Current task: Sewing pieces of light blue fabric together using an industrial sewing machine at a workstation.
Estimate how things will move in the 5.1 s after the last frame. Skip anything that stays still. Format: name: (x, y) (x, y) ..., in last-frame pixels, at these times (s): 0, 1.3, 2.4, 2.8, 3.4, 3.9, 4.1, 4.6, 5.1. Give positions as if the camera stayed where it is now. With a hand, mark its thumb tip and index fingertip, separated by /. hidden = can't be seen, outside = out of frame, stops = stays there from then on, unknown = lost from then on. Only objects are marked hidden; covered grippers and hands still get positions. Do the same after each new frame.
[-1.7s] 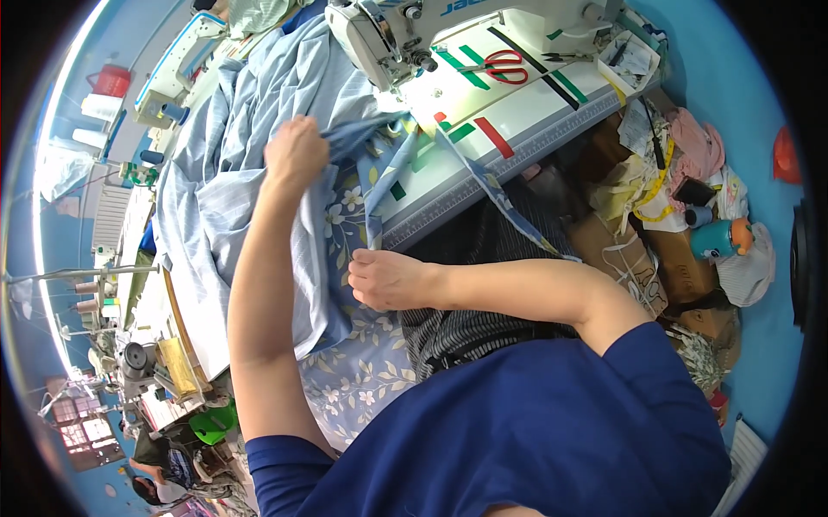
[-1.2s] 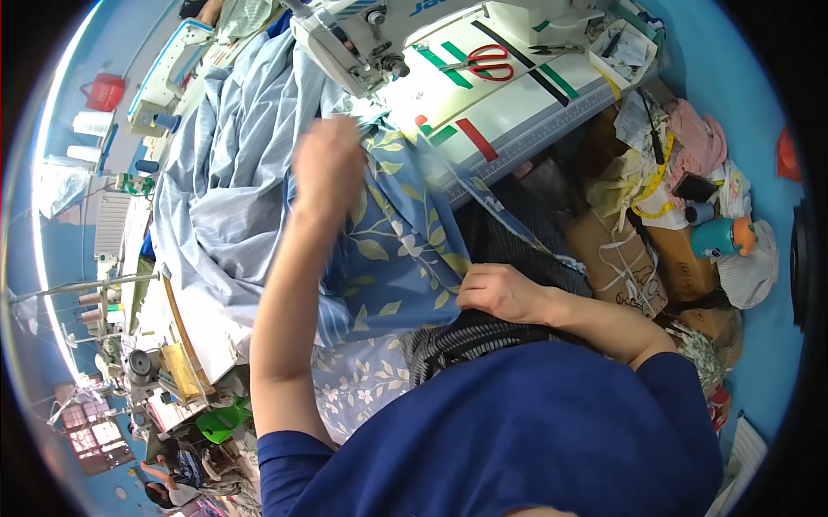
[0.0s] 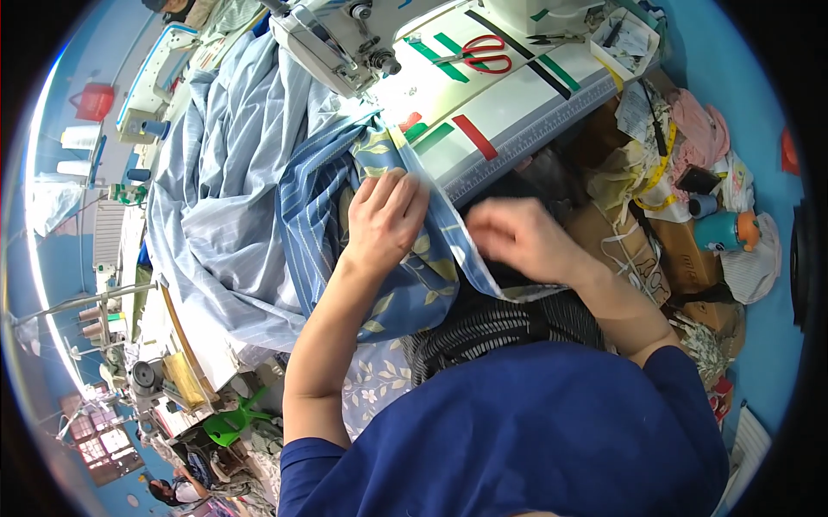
light blue striped and floral fabric: (285, 213) (289, 199) (299, 195) (300, 193) (290, 194) (284, 187) (279, 189) (303, 200) (295, 205)
narrow blue floral fabric strip: (455, 233) (429, 216) (469, 225) (476, 223) (423, 163) (413, 140) (469, 185) stops
left hand: (415, 205)/(421, 184) (411, 225)/(411, 216) (425, 227)/(419, 231) (436, 237)/(421, 238) (402, 158)/(397, 134) (391, 147)/(387, 133) (374, 135)/(370, 125) (322, 123)/(322, 113) (253, 150)/(245, 140)
right hand: (475, 243)/(473, 230) (437, 209)/(422, 198) (445, 201)/(442, 197) (448, 207)/(445, 201) (449, 209)/(440, 202) (435, 180)/(432, 173) (418, 164)/(415, 159) (465, 190)/(444, 178) (409, 326)/(400, 318)

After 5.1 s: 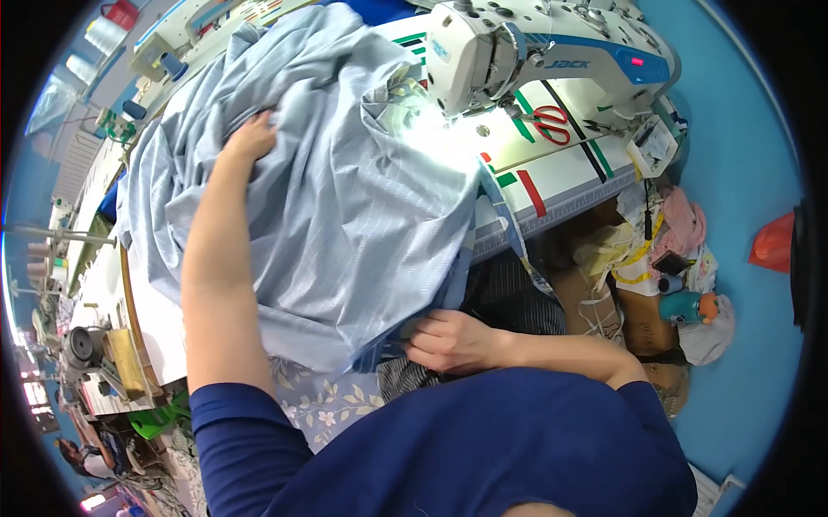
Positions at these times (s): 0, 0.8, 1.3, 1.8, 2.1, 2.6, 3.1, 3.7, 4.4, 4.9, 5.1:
light blue striped and floral fabric: (317, 200) (326, 267) (258, 272) (226, 249) (257, 209) (116, 319) (343, 449) (314, 252) (327, 249) (376, 322) (358, 313)
left hand: (273, 126)/(266, 114) (339, 305)/(336, 293) (183, 374)/(172, 367) (144, 237)/(129, 215) (125, 237)/(129, 234) unknown
right hand: (422, 355)/(415, 346) (480, 353)/(467, 348) (391, 361)/(368, 365) (697, 133)/(670, 97) (718, 199)/(705, 173) (590, 174)/(577, 144) (545, 313)/(543, 309) (512, 370)/(495, 370) (467, 300)/(449, 274) (541, 427)/(514, 410) (542, 383)/(530, 371)

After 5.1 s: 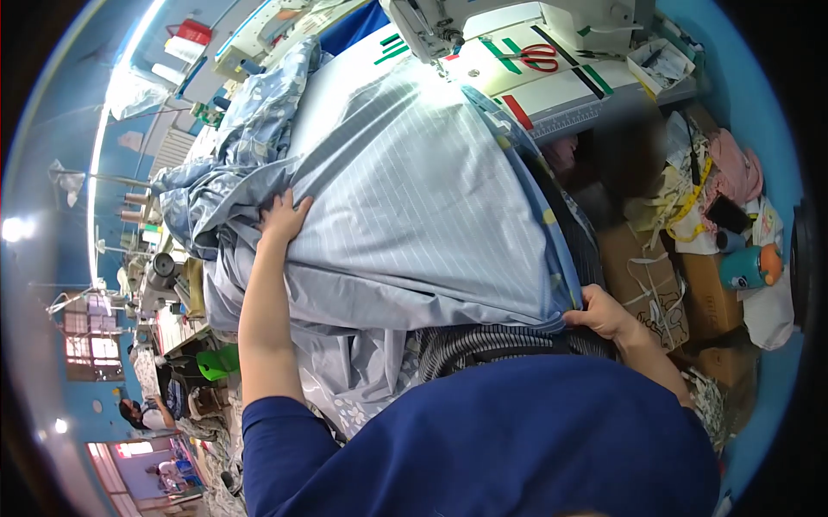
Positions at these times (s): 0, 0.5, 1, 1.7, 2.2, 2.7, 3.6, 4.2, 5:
light blue striped and floral fabric: (375, 226) (395, 208) (390, 197) (380, 195) (378, 210) (378, 210) (376, 211) (424, 238) (430, 235)
narrow blue floral fabric strip: (524, 142) (524, 142) (524, 142) (552, 190) (583, 221) (553, 279) (534, 289) (547, 299) (578, 268)
left hand: (305, 199)/(282, 194) (503, 221)/(515, 210) (487, 223)/(499, 217) (358, 196)/(348, 201) (437, 191)/(436, 172) (526, 301)/(546, 290) (507, 340)/(529, 330) (513, 354)/(536, 348) (518, 284)/(531, 282)
right hand: (560, 326)/(551, 313) (555, 299)/(552, 307) (553, 305)/(563, 308) (562, 253)/(558, 237) (624, 322)/(626, 319) (565, 260)/(558, 242) (525, 258)/(529, 253) (567, 356)/(563, 357) (584, 361)/(585, 359)

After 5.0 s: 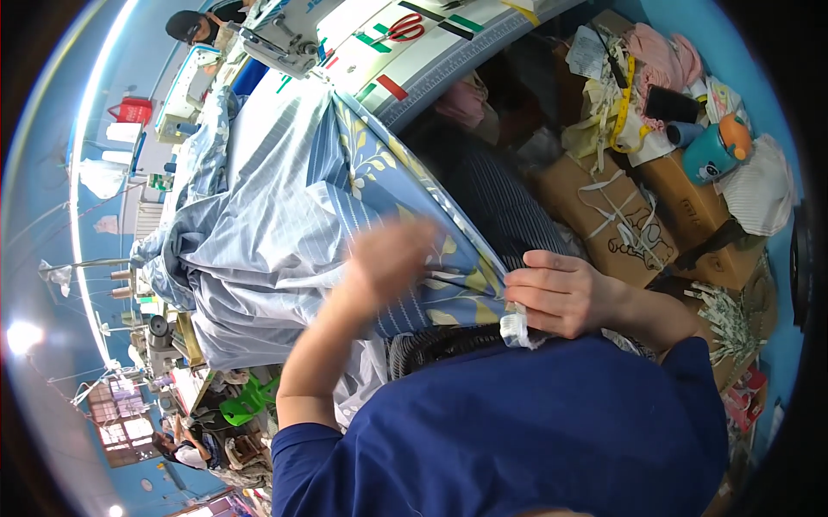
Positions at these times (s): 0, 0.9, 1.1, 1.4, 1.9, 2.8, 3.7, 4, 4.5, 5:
light blue striped and floral fabric: (298, 226) (307, 239) (304, 239) (283, 243) (288, 217) (311, 205) (303, 203) (295, 195) (310, 209) (297, 202)
narrow blue floral fabric strip: (446, 207) (435, 221) (434, 223) (432, 226) (404, 207) (436, 222) (421, 200) (424, 190) (421, 186) (426, 191)
left hand: (418, 245)/(431, 240) (281, 199)/(272, 184) (281, 201)/(272, 186) (344, 191)/(336, 169) (403, 236)/(408, 214) (442, 268)/(456, 248) (449, 277)/(449, 267) (445, 266)/(447, 256) (299, 213)/(285, 193) (385, 216)/(387, 209)
right hand: (525, 307)/(525, 304) (506, 329)/(505, 324) (506, 331)/(503, 326) (501, 332)/(496, 328) (431, 221)/(432, 219) (468, 294)/(462, 292) (462, 233)/(457, 228) (455, 226)/(444, 218) (452, 229)/(446, 224) (453, 232)/(446, 224)

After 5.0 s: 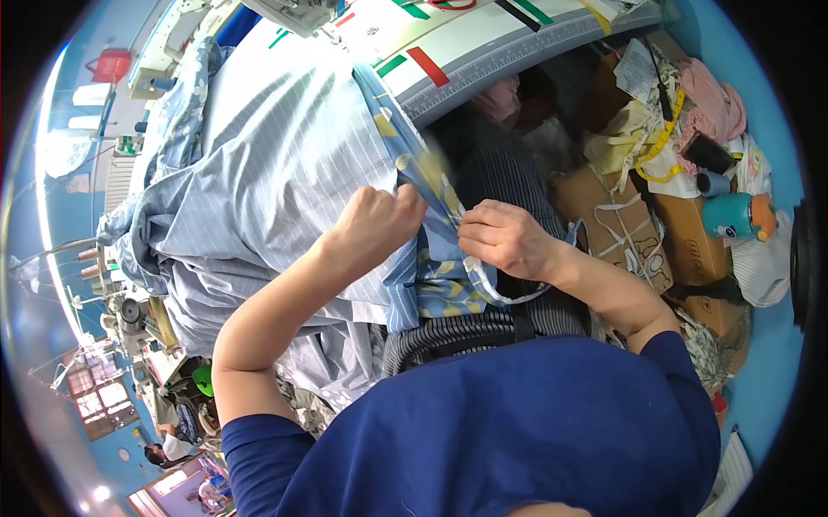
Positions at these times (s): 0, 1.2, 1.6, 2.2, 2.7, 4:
light blue striped and floral fabric: (291, 200) (292, 178) (297, 147) (286, 137) (287, 133) (284, 162)
narrow blue floral fabric strip: (450, 200) (508, 309) (555, 224) (545, 211) (547, 209) (446, 119)
left hand: (394, 217)/(398, 210) (443, 273)/(454, 270) (326, 51)/(318, 37) (327, 55)/(329, 39) (332, 51)/(328, 37) (316, 52)/(312, 40)
right hand: (474, 251)/(468, 241) (479, 260)/(475, 256) (481, 265)/(480, 261) (462, 240)/(458, 236) (456, 228)/(454, 224) (424, 124)/(405, 116)

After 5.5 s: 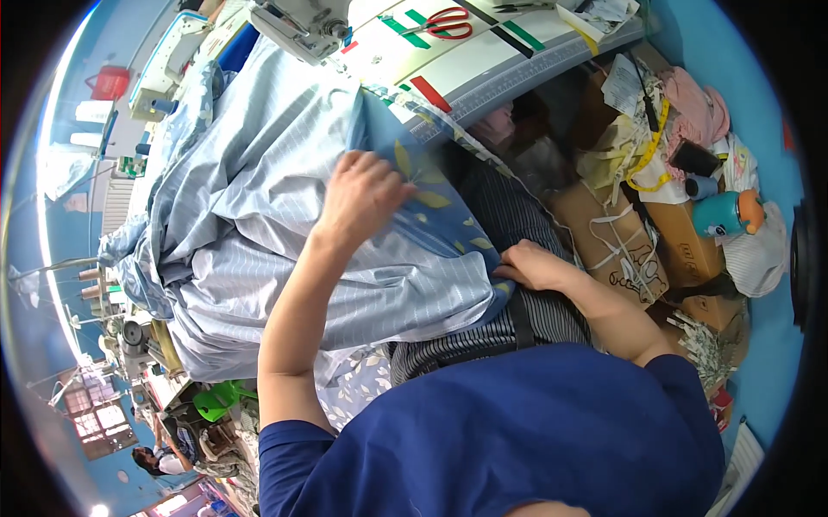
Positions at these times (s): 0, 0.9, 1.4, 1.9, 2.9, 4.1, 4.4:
light blue striped and floral fabric: (291, 220) (331, 211) (317, 211) (329, 196) (310, 231) (310, 210) (315, 198)
narrow blue floral fabric strip: (472, 145) (444, 222) (443, 228) (449, 212) (446, 209) (482, 294) (491, 308)
left hand: (402, 185)/(396, 176) (479, 274)/(492, 256) (482, 288)/(497, 269) (505, 297)/(524, 279) (304, 214)/(295, 200) (473, 301)/(461, 296) (344, 123)/(340, 114)
right hand: (492, 271)/(504, 268) (512, 234)/(501, 220) (495, 271)/(492, 267) (507, 281)/(502, 272) (489, 281)/(483, 275) (489, 286)/(494, 284) (490, 288)/(499, 287)

